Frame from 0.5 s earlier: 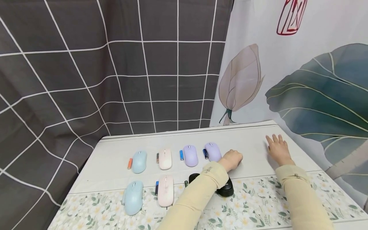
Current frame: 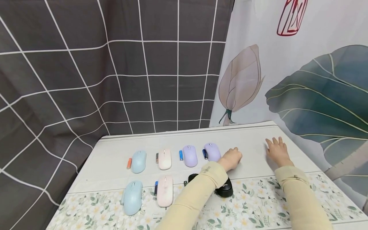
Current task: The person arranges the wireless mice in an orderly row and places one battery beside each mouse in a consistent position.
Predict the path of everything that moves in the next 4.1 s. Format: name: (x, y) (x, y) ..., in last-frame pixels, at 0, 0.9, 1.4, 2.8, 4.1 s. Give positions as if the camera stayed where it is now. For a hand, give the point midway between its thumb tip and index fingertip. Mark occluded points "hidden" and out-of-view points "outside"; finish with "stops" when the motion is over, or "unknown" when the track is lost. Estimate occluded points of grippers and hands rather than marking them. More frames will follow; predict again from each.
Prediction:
blue battery: hidden (225, 160) (218, 162) (209, 183) hidden
left hand: (241, 164) (229, 162) (222, 164) (213, 188) (219, 195)
right hand: (272, 145) (258, 146) (242, 150) (218, 179) (221, 187)

